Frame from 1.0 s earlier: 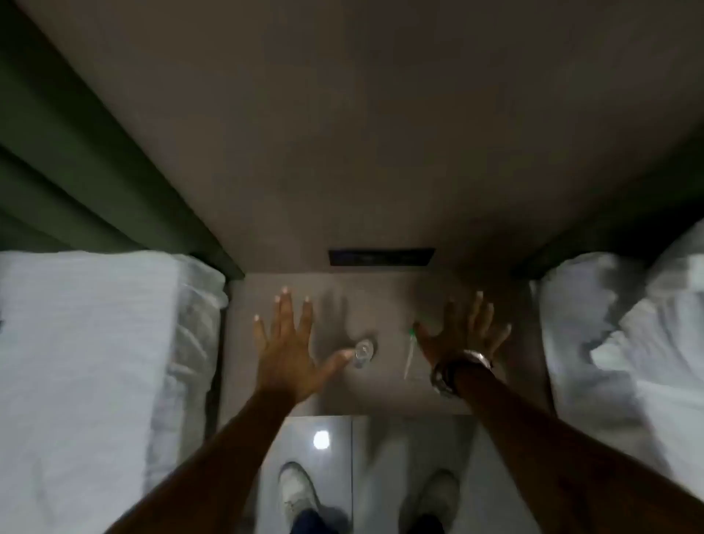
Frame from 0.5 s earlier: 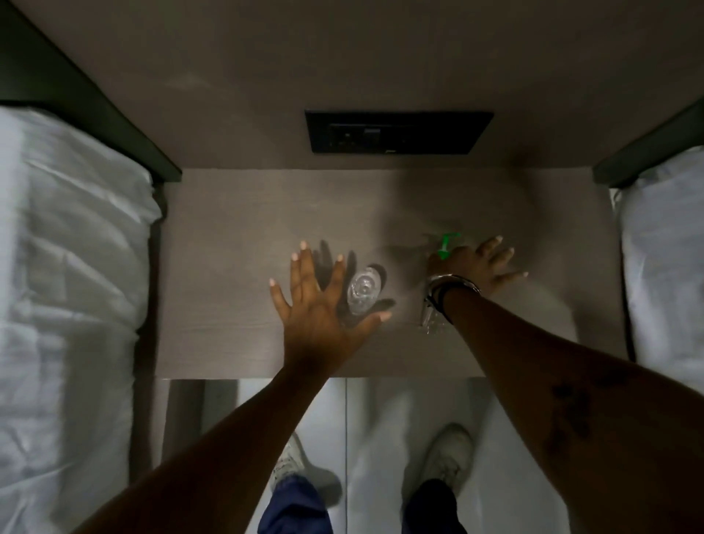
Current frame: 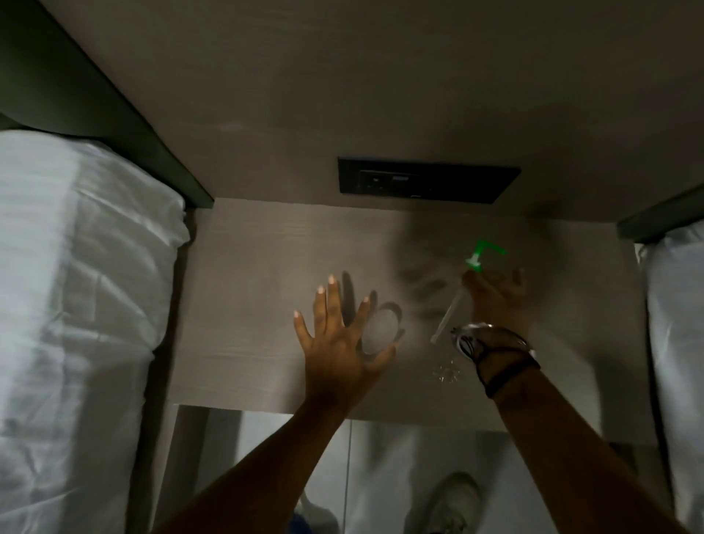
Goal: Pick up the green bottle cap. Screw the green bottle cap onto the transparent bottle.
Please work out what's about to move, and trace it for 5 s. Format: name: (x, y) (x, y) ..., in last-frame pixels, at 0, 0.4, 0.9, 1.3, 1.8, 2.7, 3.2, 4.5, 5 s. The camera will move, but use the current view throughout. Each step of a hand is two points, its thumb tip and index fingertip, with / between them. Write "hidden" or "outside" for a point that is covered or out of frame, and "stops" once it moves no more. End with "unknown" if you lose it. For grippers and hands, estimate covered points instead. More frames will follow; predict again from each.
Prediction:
green pump bottle cap with tube: (476, 260) (447, 261) (381, 318) (382, 326) (378, 325) (383, 327) (379, 329) (387, 327) (392, 331)
left hand: (397, 340)/(369, 292) (394, 340)/(366, 292) (386, 339)/(365, 298) (386, 340)/(367, 299) (387, 333)/(366, 311) (388, 342)/(366, 304) (388, 341)/(365, 301) (365, 328)/(369, 304) (390, 346)/(378, 308)
right hand: (463, 269)/(479, 265) (428, 280)/(441, 257) (370, 342)/(381, 315) (376, 338)/(377, 299) (365, 343)/(378, 316) (366, 344)/(376, 302) (378, 342)/(380, 316) (363, 351)/(374, 308) (377, 343)/(378, 315)

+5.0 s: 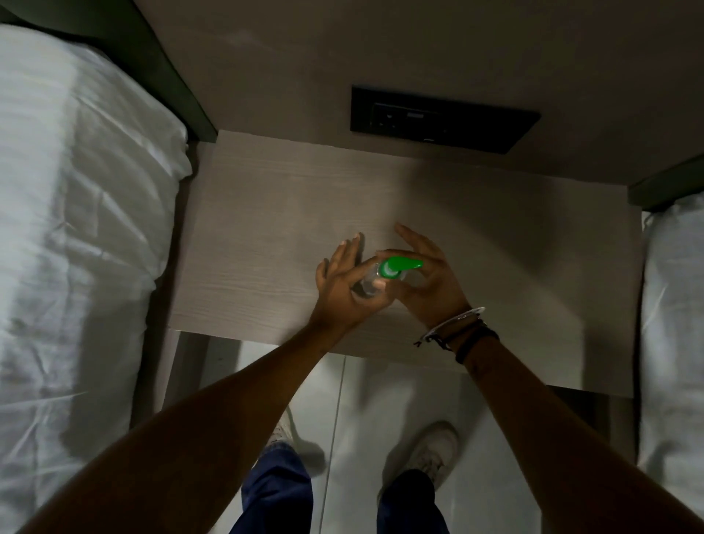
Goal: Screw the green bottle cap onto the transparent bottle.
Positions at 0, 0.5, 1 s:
left hand: (391, 287)/(381, 251) (380, 294)/(389, 258) (374, 294)/(388, 261)
right hand: (378, 280)/(381, 254) (372, 291)/(394, 259) (376, 273)/(404, 292)

